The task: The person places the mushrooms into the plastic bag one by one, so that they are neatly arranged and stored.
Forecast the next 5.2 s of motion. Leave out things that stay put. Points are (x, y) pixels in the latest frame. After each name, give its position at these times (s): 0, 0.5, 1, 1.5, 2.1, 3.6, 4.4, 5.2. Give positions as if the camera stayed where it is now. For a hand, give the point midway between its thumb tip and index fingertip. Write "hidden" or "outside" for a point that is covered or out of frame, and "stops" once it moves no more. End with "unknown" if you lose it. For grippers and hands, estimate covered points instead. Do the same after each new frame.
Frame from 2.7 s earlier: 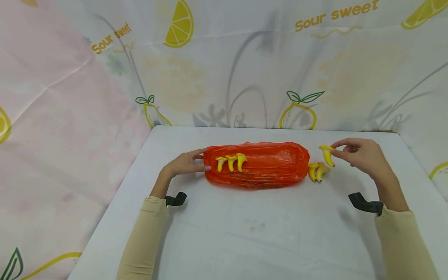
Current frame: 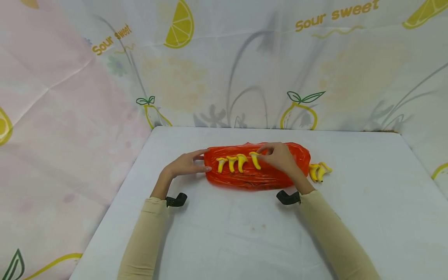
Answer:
right hand: (254, 156) (251, 159) (249, 158) (257, 155) (273, 153) (318, 158) (324, 168) (329, 168)

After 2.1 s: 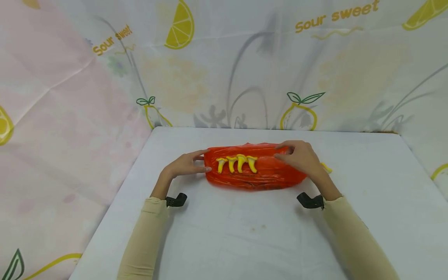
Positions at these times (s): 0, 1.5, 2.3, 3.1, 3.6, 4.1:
pale yellow mushroom: (326, 168) (326, 168) (323, 172) (327, 174) (332, 165) (328, 155)
right hand: (273, 154) (318, 159) (324, 169) (329, 169) (333, 160) (330, 150)

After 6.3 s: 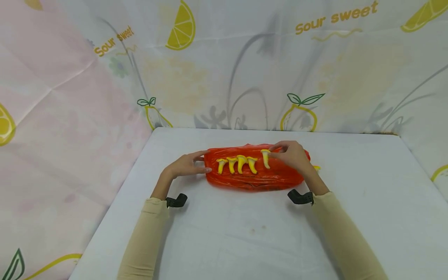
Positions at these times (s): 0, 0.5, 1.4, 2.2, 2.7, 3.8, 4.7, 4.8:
right hand: (266, 154) (262, 158) (264, 157) (288, 151) (303, 152) (313, 167) (321, 169) (324, 166)

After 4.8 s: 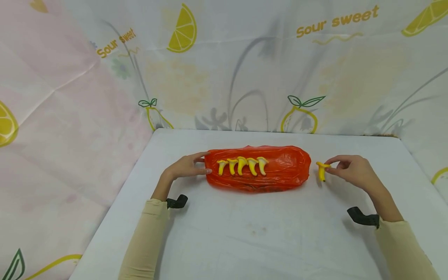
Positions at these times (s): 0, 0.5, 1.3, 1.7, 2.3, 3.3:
deep yellow mushroom: (322, 170) (322, 160) (298, 152) (285, 153) (275, 160) (272, 166)
right hand: (324, 168) (325, 157) (301, 148) (287, 149) (276, 156) (272, 163)

